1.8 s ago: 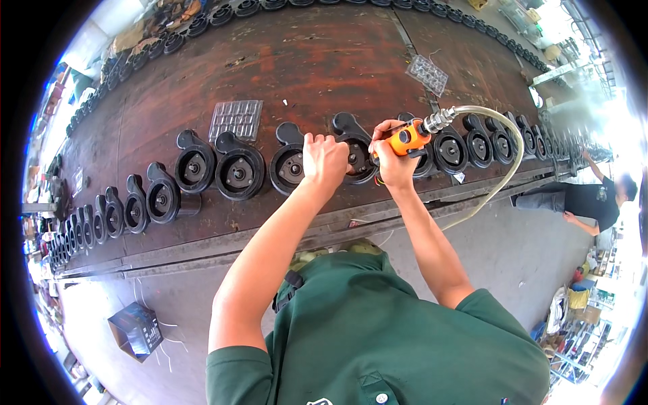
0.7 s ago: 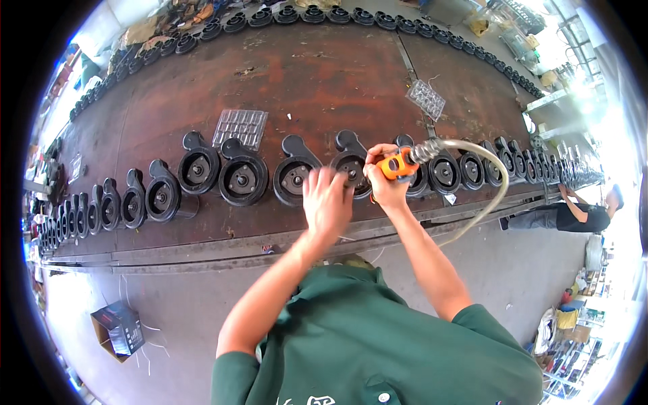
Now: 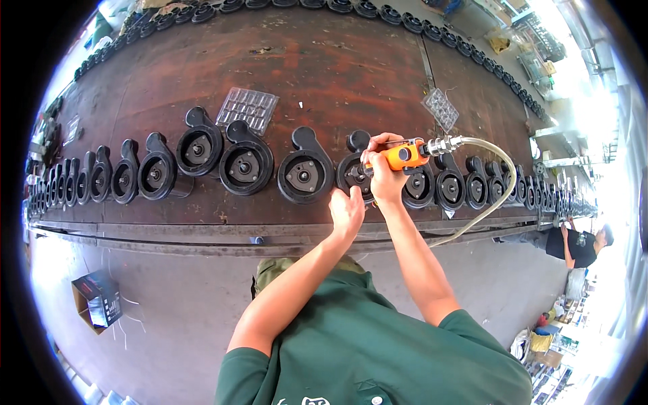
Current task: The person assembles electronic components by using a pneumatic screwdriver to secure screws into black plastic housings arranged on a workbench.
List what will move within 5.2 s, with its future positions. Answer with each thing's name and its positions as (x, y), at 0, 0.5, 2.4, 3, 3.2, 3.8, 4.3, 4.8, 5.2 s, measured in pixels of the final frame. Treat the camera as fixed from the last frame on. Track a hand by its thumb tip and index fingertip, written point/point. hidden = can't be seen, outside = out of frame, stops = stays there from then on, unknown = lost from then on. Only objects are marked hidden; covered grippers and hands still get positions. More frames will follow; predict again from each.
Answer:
orange pneumatic screwdriver: (406, 156) (390, 154) (421, 178) (404, 180) (407, 177) (422, 147) (422, 147) (412, 147) (411, 140)
left hand: (354, 186)/(346, 190) (353, 185)/(346, 187) (350, 182)/(347, 187) (351, 184)/(344, 189) (352, 181)/(345, 185) (365, 186)/(357, 179) stops
right hand: (371, 152)/(379, 139) (358, 155)/(364, 142) (389, 173)/(396, 161) (374, 177)/(382, 166) (377, 173)/(383, 162) (391, 144)/(398, 132) (391, 142)/(397, 134) (381, 145)/(387, 135) (382, 139)/(388, 128)

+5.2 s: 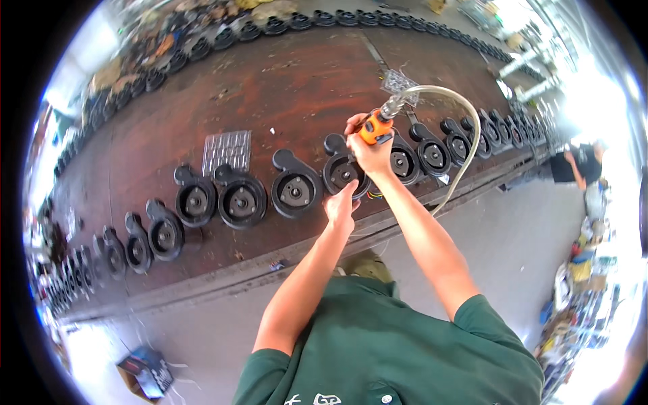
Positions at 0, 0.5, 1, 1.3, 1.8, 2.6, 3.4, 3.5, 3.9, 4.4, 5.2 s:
orange pneumatic screwdriver: (376, 127) (382, 151) (474, 127) (461, 142) (443, 137) (438, 126) (424, 123) (419, 122) (412, 115) (409, 114) (438, 139)
left hand: (354, 182)/(344, 180) (394, 206)/(392, 202) (388, 176)/(390, 153) (386, 180)/(384, 156) (386, 181)/(379, 163) stops
right hand: (350, 135)/(352, 124) (359, 152)/(361, 145) (453, 121)/(457, 109) (438, 139)/(443, 129) (419, 140)/(424, 129) (413, 129)/(418, 119) (403, 129)/(405, 122) (400, 128)/(401, 123) (396, 122)/(397, 118) (396, 121)/(397, 117) (414, 147)/(415, 135)

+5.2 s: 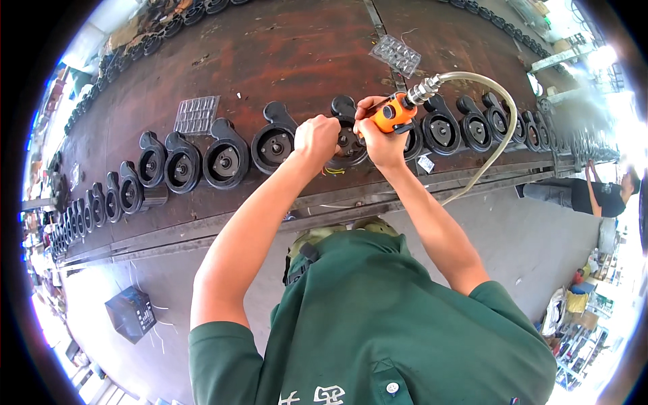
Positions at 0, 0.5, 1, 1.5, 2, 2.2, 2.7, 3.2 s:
orange pneumatic screwdriver: (394, 113) (396, 114) (390, 119) (383, 121) (386, 118) (380, 118) (380, 97) (373, 103)
right hand: (358, 120)/(360, 106) (362, 120)/(365, 107) (355, 127)/(359, 114) (351, 130)/(355, 117) (353, 126)/(353, 110) (348, 127)/(348, 112) (351, 114)/(354, 99) (338, 110)/(341, 94)

